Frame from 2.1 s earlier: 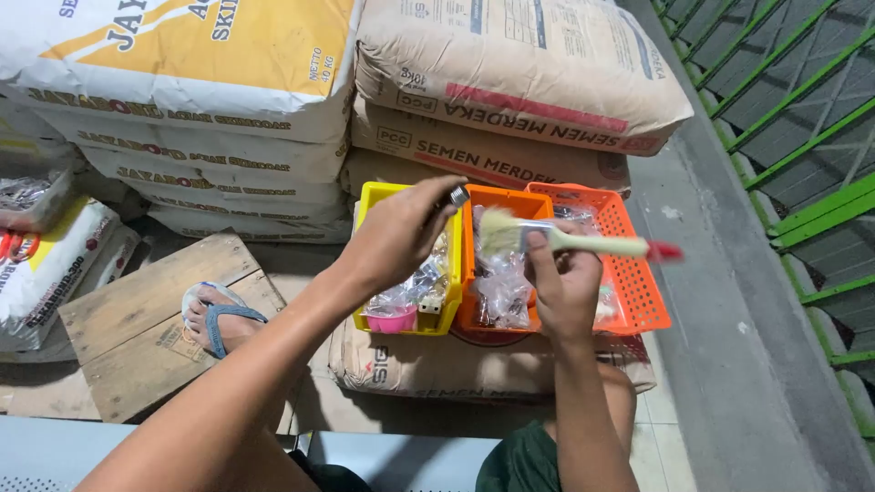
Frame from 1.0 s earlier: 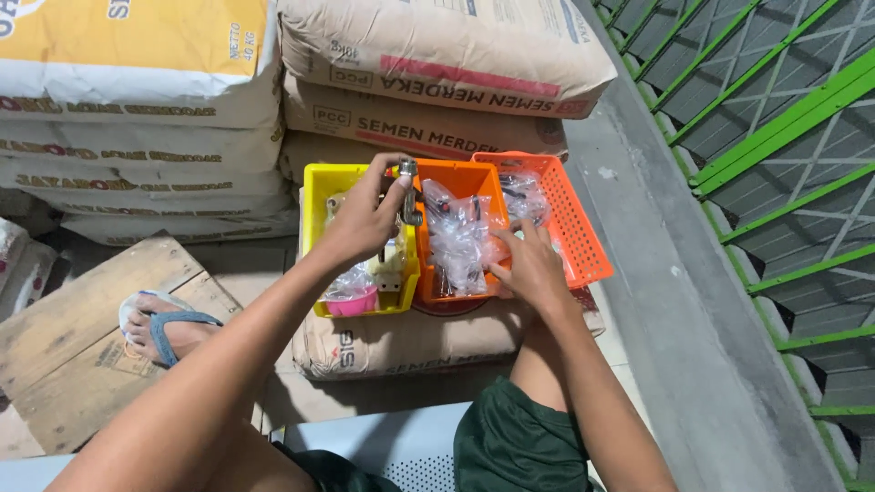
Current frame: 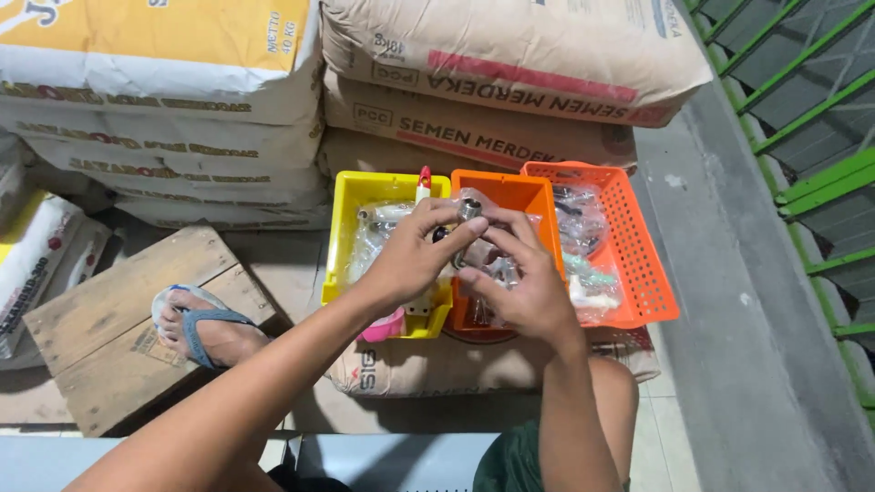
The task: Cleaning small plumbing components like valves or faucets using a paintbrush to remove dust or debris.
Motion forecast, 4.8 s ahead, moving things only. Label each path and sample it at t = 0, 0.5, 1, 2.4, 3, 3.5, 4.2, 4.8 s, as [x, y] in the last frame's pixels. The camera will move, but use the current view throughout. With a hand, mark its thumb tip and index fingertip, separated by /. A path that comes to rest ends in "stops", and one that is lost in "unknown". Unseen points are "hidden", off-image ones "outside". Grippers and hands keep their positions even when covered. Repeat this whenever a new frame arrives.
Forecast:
metal faucet with black lever: [468, 227] [564, 227] [575, 288] [520, 285] [626, 307] [548, 272] [503, 243] [511, 261]
clear plastic bag: [481, 238] [510, 251] [521, 305] [499, 275] [510, 251] [493, 257] [493, 238] [507, 295]
left hand: [486, 222]/[483, 233] [482, 253]/[463, 200] [470, 258]/[486, 259] [445, 256]/[434, 258] [460, 251]/[449, 274] [506, 297]/[496, 292] [503, 281]/[487, 274] [487, 260]/[489, 242]
right hand: [462, 274]/[466, 233] [568, 241]/[563, 222] [582, 266]/[527, 254] [486, 295]/[507, 303] [613, 330]/[627, 285] [541, 242]/[558, 216] [514, 253]/[513, 227] [496, 273]/[509, 238]

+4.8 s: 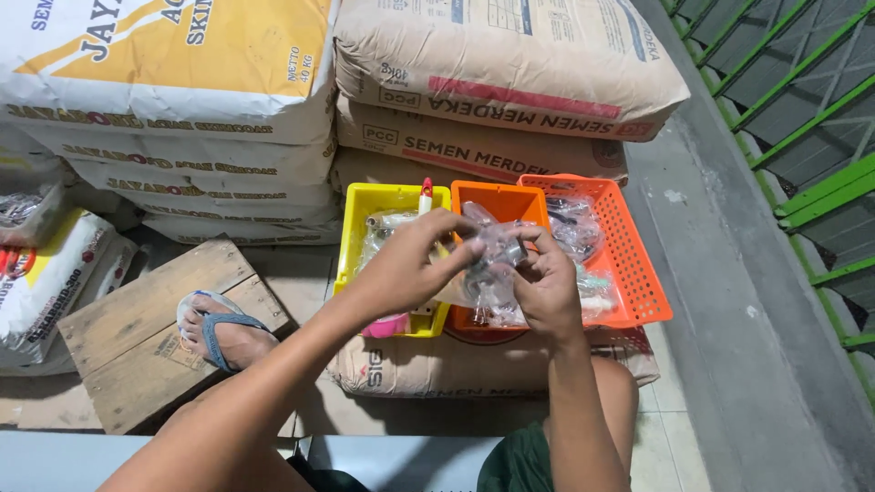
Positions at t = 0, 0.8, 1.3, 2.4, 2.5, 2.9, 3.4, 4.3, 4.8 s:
metal faucet with black lever: [500, 254] [504, 239] [508, 229] [510, 225] [512, 224] [506, 239] [499, 246] [476, 300] [493, 298]
clear plastic bag: [484, 262] [487, 239] [490, 228] [491, 198] [491, 200] [493, 230] [489, 238] [475, 310] [501, 306]
left hand: [477, 250]/[481, 237] [455, 205]/[437, 185] [479, 254]/[478, 265] [467, 211]/[445, 172] [469, 223]/[469, 207] [465, 219]/[461, 172] [475, 240]/[475, 238] [476, 271]/[491, 279] [472, 263]/[483, 258]
right hand: [487, 265]/[499, 235] [527, 235]/[540, 221] [538, 237]/[546, 223] [526, 245]/[531, 230] [527, 249]/[530, 230] [521, 247]/[534, 238] [516, 249]/[523, 233] [502, 296]/[501, 293] [512, 288]/[504, 269]

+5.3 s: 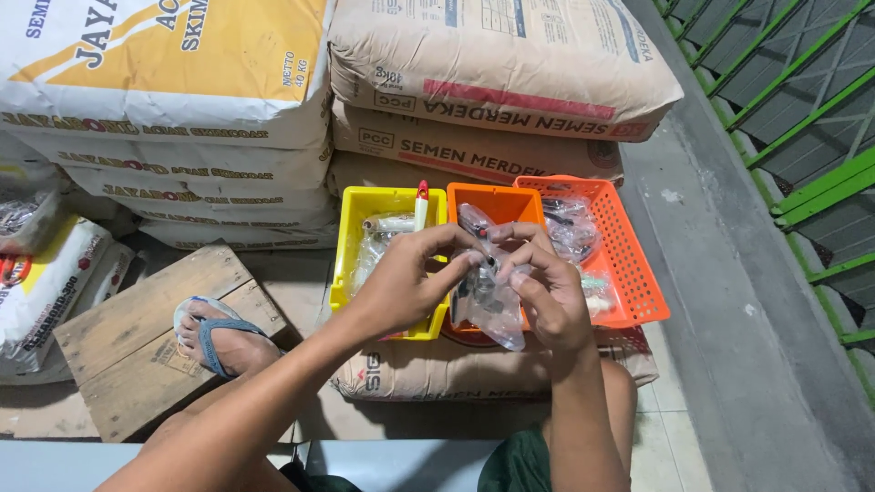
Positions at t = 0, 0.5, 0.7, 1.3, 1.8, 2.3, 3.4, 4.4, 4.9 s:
metal faucet with black lever: [483, 287] [459, 275] [461, 277] [481, 275] [473, 270] [467, 258] [482, 268] [482, 260] [468, 263]
clear plastic bag: [489, 298] [465, 286] [468, 289] [485, 282] [479, 279] [471, 262] [485, 271] [485, 260] [471, 264]
left hand: [478, 259]/[488, 253] [464, 242]/[470, 208] [459, 241]/[441, 208] [475, 272]/[495, 240] [475, 262]/[496, 232] [468, 270]/[481, 209] [477, 276]/[507, 226] [473, 278]/[505, 211] [459, 274]/[492, 209]
right hand: [514, 276]/[502, 285] [485, 254]/[457, 239] [485, 249]/[467, 247] [499, 255]/[497, 259] [492, 250]/[500, 229] [494, 256]/[484, 251] [487, 270]/[489, 264] [493, 266]/[498, 253] [467, 276]/[463, 266]

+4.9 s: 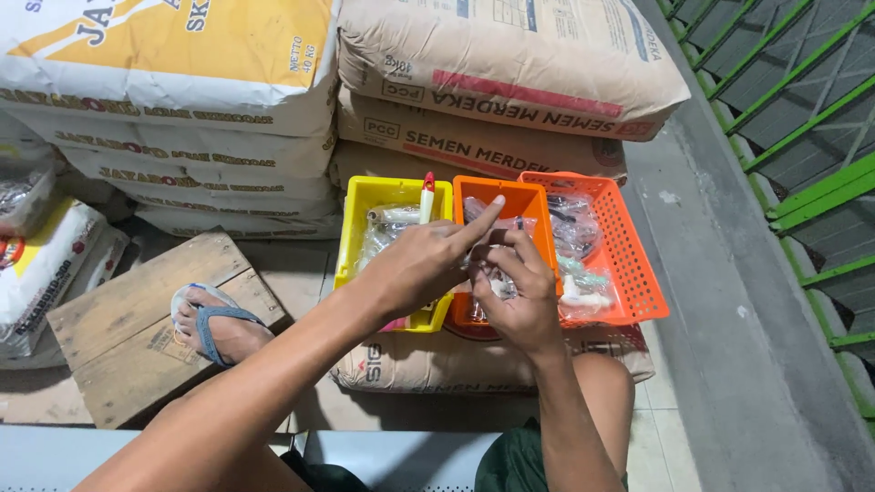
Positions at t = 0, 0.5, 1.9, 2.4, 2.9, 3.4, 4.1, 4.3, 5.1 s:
metal faucet with black lever: [476, 256] [507, 231] [573, 228] stops
clear plastic bag: [479, 257] [510, 232] [573, 228] stops
white plastic faucet in clear wrapper: [395, 217] [395, 217] [395, 217] [395, 217] [389, 206] [425, 169] [543, 215] [537, 236] [504, 236]
left hand: [465, 267]/[501, 202] [484, 251]/[503, 207] [376, 200]/[377, 168] [369, 186]/[376, 172] [365, 181]/[368, 163] [416, 185]/[422, 190] [495, 242]/[499, 215] [490, 240]/[495, 208] [461, 224]/[464, 209]
right hand: [474, 268]/[470, 259] [566, 226]/[555, 225] [593, 248]/[591, 244] [413, 224]/[402, 212] [395, 218]/[401, 208] [472, 162]/[469, 147] [576, 246]/[588, 221] [561, 261]/[570, 216] [511, 265]/[537, 261]

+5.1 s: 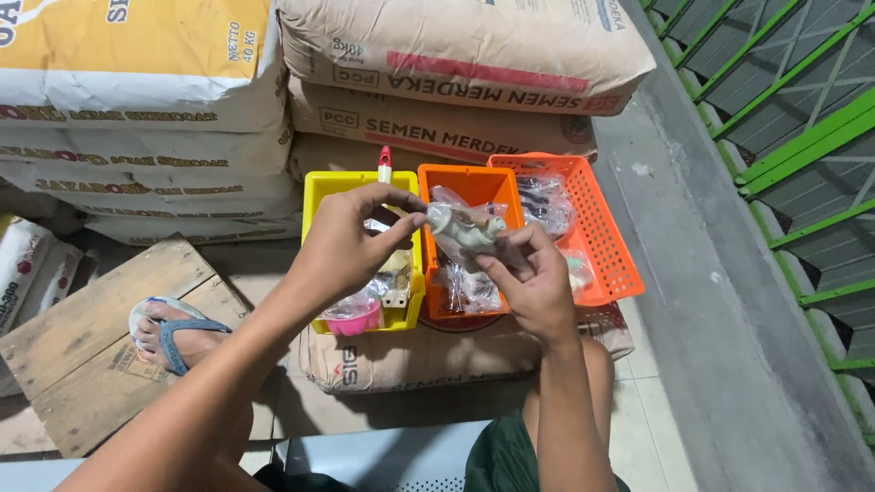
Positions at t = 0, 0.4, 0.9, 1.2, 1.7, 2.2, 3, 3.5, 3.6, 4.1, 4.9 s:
white plastic faucet in clear wrapper: [465, 234] [464, 244] [456, 236] [464, 227] [446, 252] [454, 247] [448, 276] [447, 271] [445, 273] [439, 274] [435, 283]
left hand: [421, 222]/[424, 205] [419, 228]/[419, 220] [411, 195]/[415, 201] [434, 208]/[438, 185] [397, 167]/[404, 166] [433, 220]/[444, 207] [437, 258]/[452, 251] [458, 249]/[460, 245] [463, 259]/[460, 251] [455, 253]/[459, 249] [457, 247]/[458, 250]
right hand: [480, 260]/[506, 254] [478, 269]/[505, 262] [469, 259]/[488, 259] [472, 254]/[478, 232] [446, 277]/[456, 241] [442, 284]/[456, 231] [459, 272]/[460, 255] [488, 245]/[475, 251] [482, 243]/[470, 248] [469, 256]/[467, 257] [468, 259]/[459, 253]

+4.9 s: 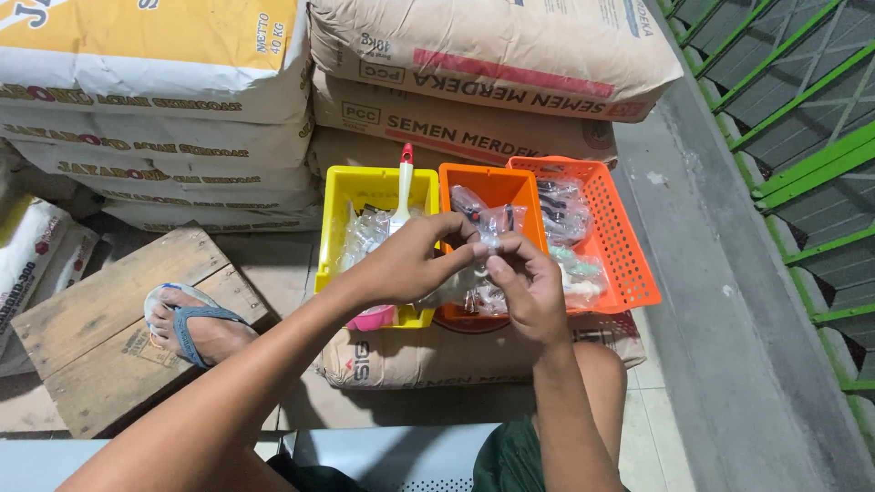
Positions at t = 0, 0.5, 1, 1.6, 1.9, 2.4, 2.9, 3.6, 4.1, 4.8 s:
white plastic faucet in clear wrapper: [457, 283] [462, 293] [467, 283] [477, 284] [476, 280] [485, 277] [481, 293] [477, 285] [475, 280] [493, 301]
left hand: [481, 248]/[481, 251] [479, 241]/[481, 243] [475, 240]/[477, 237] [484, 246]/[490, 232] [472, 217]/[479, 203] [489, 240]/[495, 236] [501, 253]/[499, 245] [489, 244]/[490, 240] [494, 234]/[492, 227] [515, 213]/[511, 232]
right hand: [491, 260]/[481, 254] [496, 249]/[486, 267] [492, 250]/[491, 245] [493, 249]/[490, 241] [487, 255]/[488, 246] [513, 244]/[509, 246] [522, 242]/[509, 267] [526, 247]/[507, 264] [508, 255]/[524, 219] [545, 236]/[527, 262]

